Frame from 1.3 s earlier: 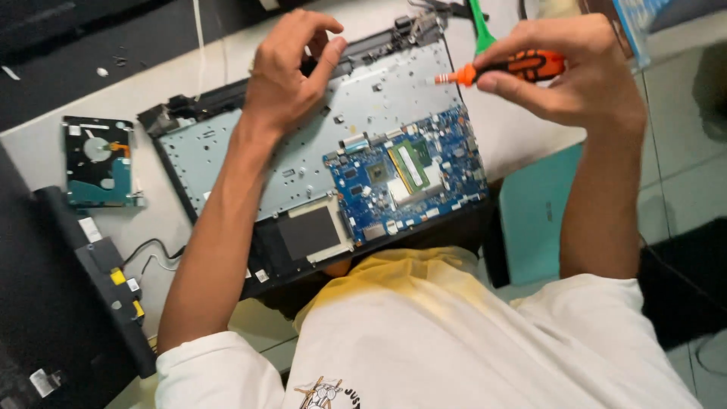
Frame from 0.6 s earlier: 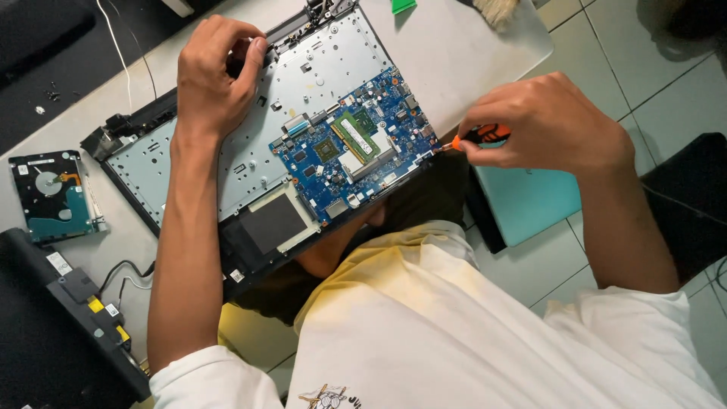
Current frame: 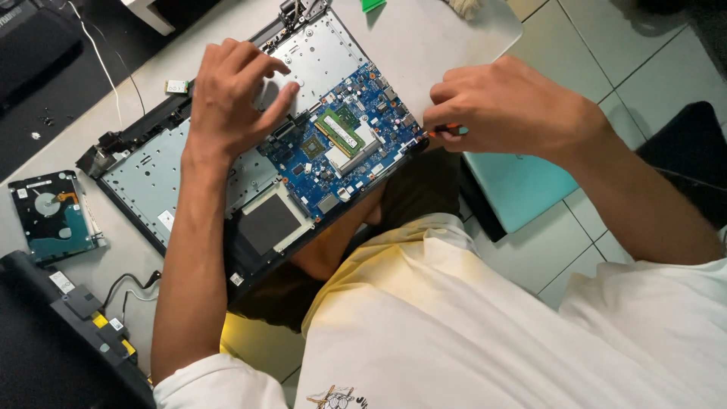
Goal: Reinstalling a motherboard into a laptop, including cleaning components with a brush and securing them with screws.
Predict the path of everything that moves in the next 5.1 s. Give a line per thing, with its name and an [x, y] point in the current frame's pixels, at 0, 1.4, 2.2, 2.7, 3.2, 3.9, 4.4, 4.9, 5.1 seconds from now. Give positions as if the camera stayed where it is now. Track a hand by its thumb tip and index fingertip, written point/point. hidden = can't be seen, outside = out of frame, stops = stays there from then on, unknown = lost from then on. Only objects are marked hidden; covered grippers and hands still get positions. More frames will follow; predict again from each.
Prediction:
orange and black screwdriver: [450, 131] [431, 134] [433, 131] [438, 125] outside outside outside outside outside
left hand: [295, 87]/[275, 75] [282, 84]/[270, 81] [280, 83]/[270, 80] [277, 79]/[269, 79] [270, 66]/[262, 66] [270, 69]/[263, 68] [270, 72]/[262, 71] [268, 69]/[269, 75] [268, 69]/[269, 75]
right hand: [443, 126]/[450, 136] [437, 144]/[438, 132] [432, 140]/[459, 130] [429, 137]/[454, 128] outside outside outside outside outside

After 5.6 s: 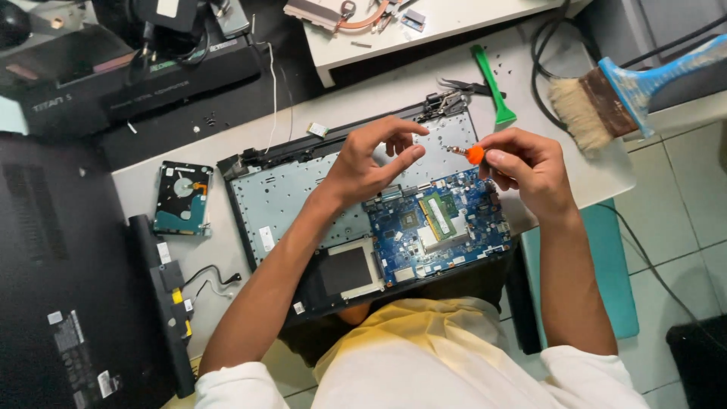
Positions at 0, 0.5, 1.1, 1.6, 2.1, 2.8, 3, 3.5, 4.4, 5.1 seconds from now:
orange and black screwdriver: [482, 155] [469, 153] [462, 162] [436, 174] [391, 193] [378, 198] [364, 202] stops
left hand: [421, 151]/[429, 134] [416, 152]/[421, 139] [411, 155]/[410, 152] [371, 157]/[371, 131] [360, 207]/[362, 198] [353, 207]/[364, 199] [357, 207]/[354, 189] [360, 222]/[370, 207] [355, 211]/[373, 193] [361, 219]/[376, 196]
right hand: [491, 152]/[479, 146] [468, 150]/[457, 144] [450, 168]/[442, 150] [430, 190]/[427, 165] [385, 202]/[383, 191] [368, 207]/[379, 194] [357, 216]/[360, 185] [349, 190]/[356, 169] [324, 224]/[341, 183] [323, 222]/[345, 171]

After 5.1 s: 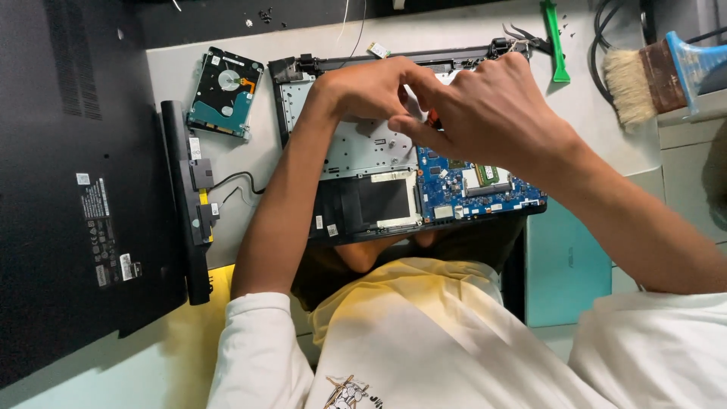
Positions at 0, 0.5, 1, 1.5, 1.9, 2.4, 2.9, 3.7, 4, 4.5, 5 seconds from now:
orange and black screwdriver: [433, 117] [446, 117] [439, 115] [439, 126] [440, 127] [432, 130] [428, 131] [430, 127] [499, 67] outside [632, 69]
left hand: [424, 139]/[442, 119] [421, 133]/[429, 134] [426, 146]/[444, 126] [425, 139]/[444, 124] [429, 138]/[451, 125] [423, 140]/[427, 128] [434, 108]/[435, 108] [417, 105]/[430, 110] [439, 98]/[447, 97] [467, 80]/[465, 82] [553, 40]/[567, 27]
right hand: [394, 128]/[422, 82] [426, 109]/[434, 91] [410, 110]/[416, 75] [404, 128]/[411, 83] [418, 129]/[411, 90] [431, 130]/[436, 117] [435, 136]/[422, 107] [429, 128]/[436, 121] [480, 85]/[477, 64] outside [617, 66]/[640, 53]

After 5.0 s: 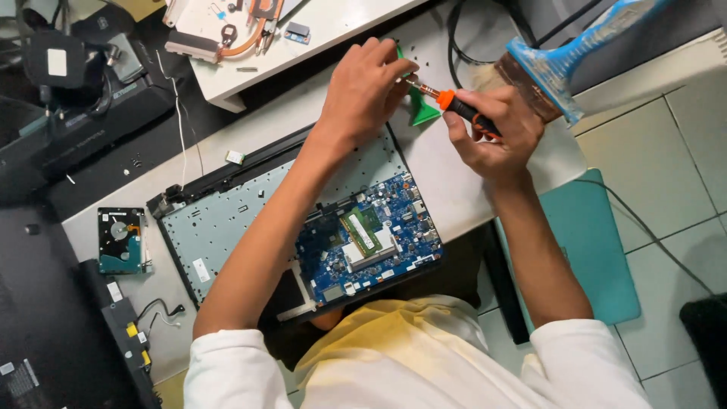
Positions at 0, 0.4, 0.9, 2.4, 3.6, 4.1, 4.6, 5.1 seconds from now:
orange and black screwdriver: [463, 110] [487, 100] [488, 97] [465, 112] [386, 216] [383, 238] [379, 230] [385, 240]
green RAM module: [360, 232] [360, 232] [360, 232] [360, 232] [360, 231] [361, 222] [362, 228] [364, 252]
green plastic pry tool: [417, 100] [419, 91] [414, 99] [431, 86] [451, 146] stops
left hand: [407, 80]/[411, 67] [395, 88]/[406, 60] [373, 111]/[375, 92] [259, 170]/[262, 163] [305, 201]/[294, 199] [297, 194]/[282, 199] [277, 194]/[273, 197] [275, 191]/[270, 193]
right hand: [450, 110]/[462, 94] [476, 102]/[486, 89] [476, 96]/[485, 80] [435, 104]/[447, 102] [358, 220]/[368, 202] [364, 240]/[356, 211] [357, 246]/[362, 215] [370, 254]/[356, 244]

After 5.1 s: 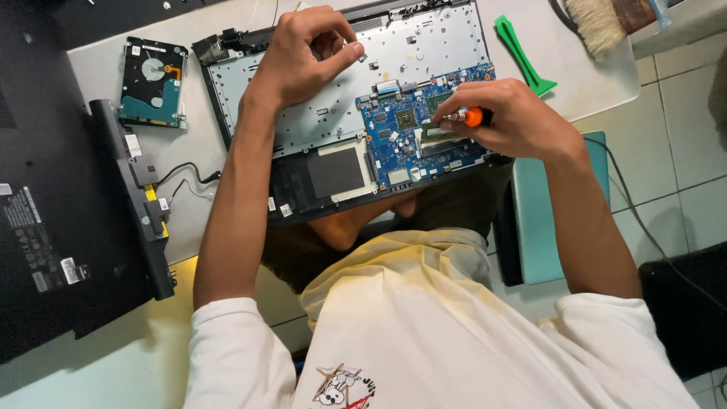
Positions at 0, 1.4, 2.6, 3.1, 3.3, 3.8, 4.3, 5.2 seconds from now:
orange and black screwdriver: [473, 116] [481, 110] [473, 119] [476, 123] [476, 124] [566, 40] [542, 50] [544, 70]
blue-handled paintbrush: [628, 15] [628, 15] [628, 15] [628, 15] [628, 15] [628, 15] [628, 15] [662, 6]
left hand: [361, 47]/[353, 51] [411, 135]/[428, 111] [418, 148]/[425, 123] [416, 152]/[423, 128] [416, 151]/[423, 129] [439, 177]/[438, 130] [444, 183]/[441, 131] [408, 181]/[416, 149]
right hand: [449, 134]/[438, 119] [459, 128]/[452, 116] [458, 137]/[453, 124] [457, 136]/[449, 124] [455, 136]/[455, 127] [562, 48]/[556, 11] [543, 39]/[548, 9] [625, 24]/outside

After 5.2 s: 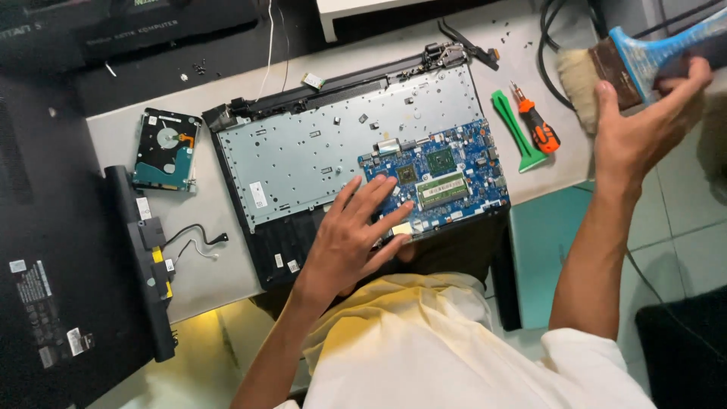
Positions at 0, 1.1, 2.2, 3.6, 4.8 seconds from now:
blue-handled paintbrush: [636, 66] [454, 122] [358, 217] [264, 143] [622, 77]
left hand: [407, 236]/[413, 205] [402, 233]/[382, 174] [354, 245]/[330, 184] [267, 237]/[258, 218] [272, 238]/[275, 219]
right hand: [603, 80]/[693, 61] [431, 145]/[463, 125] [353, 252]/[345, 218] [222, 176]/[218, 145] [591, 95]/[631, 66]

